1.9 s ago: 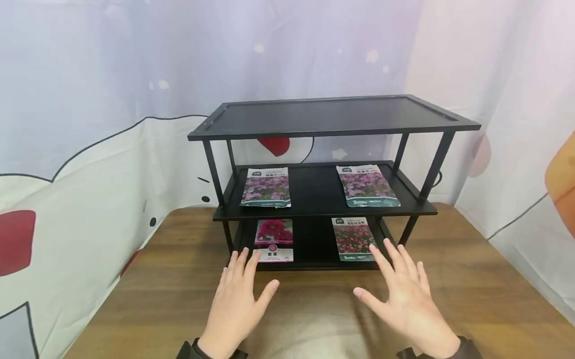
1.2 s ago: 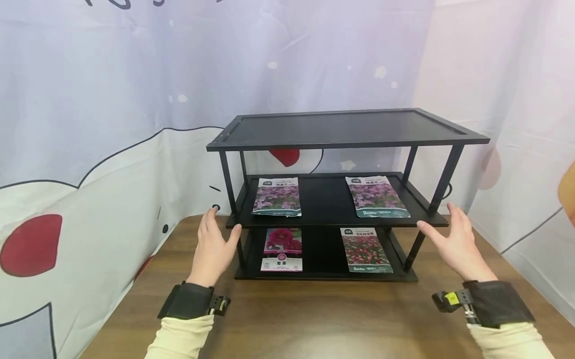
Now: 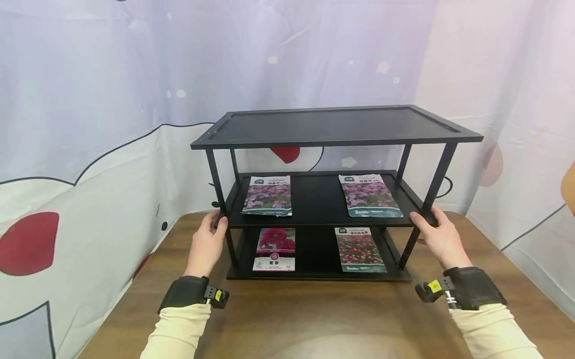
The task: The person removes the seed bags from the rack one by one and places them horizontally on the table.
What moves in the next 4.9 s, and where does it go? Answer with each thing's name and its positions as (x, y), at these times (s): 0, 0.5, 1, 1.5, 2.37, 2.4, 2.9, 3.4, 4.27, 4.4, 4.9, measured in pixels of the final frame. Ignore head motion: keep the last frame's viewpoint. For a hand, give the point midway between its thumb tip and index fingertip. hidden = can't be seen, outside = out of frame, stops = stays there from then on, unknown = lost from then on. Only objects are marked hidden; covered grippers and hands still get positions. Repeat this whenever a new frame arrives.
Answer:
left hand: (221, 214) (221, 214) (222, 213) (221, 212) (223, 212) (223, 212) (224, 212) (220, 212) (250, 186) (251, 186) (254, 191)
right hand: (422, 209) (423, 208) (427, 208) (425, 209) (426, 208) (426, 208) (429, 208) (439, 205) (297, 185) (292, 188) (285, 193)

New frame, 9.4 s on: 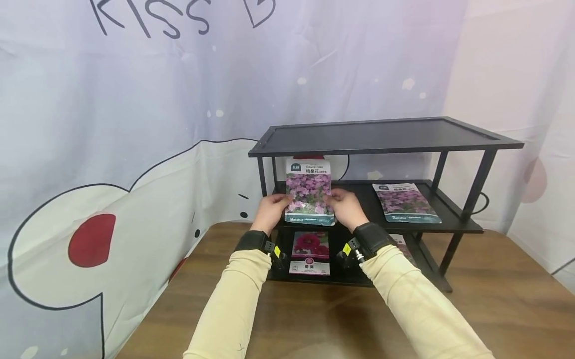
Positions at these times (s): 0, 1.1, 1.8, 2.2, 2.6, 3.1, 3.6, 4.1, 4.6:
purple flower seed packet: (309, 191) (302, 200) (301, 214) (299, 224) (300, 228) (298, 235) (292, 243) (290, 252) (290, 263)
left hand: (293, 197) (283, 209) (278, 225) (277, 237) (278, 241) (276, 247) (270, 256) (267, 266) (267, 277)
right hand: (326, 196) (323, 210) (324, 224) (323, 234) (324, 241) (322, 248) (316, 256) (314, 268) (315, 280)

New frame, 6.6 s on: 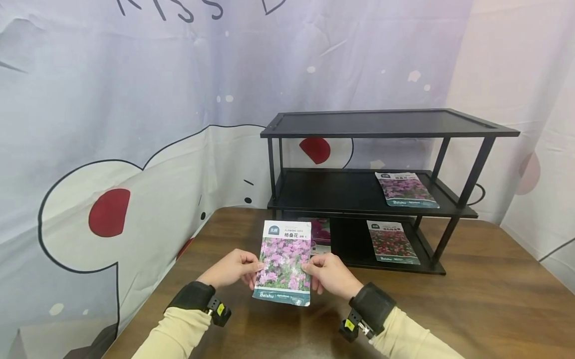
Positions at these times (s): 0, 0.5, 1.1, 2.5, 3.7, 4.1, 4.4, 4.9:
purple flower seed packet: (284, 261) (282, 269) (279, 276) (275, 286) stops
left hand: (262, 274) (258, 281) (257, 288) (251, 297) stops
right hand: (308, 276) (305, 282) (303, 289) (298, 299) stops

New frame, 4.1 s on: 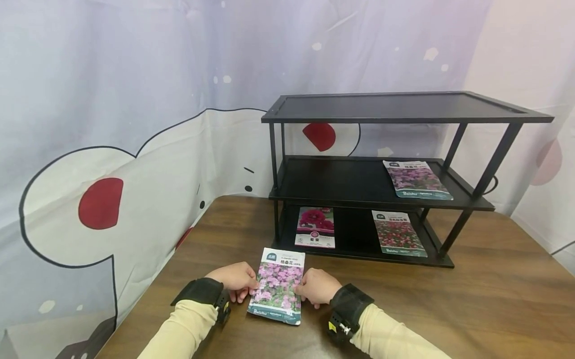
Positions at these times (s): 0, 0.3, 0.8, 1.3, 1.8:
left hand: (255, 293) (255, 294) (254, 294) (271, 250) (339, 212)
right hand: (301, 299) (300, 299) (300, 298) (322, 275) (394, 238)

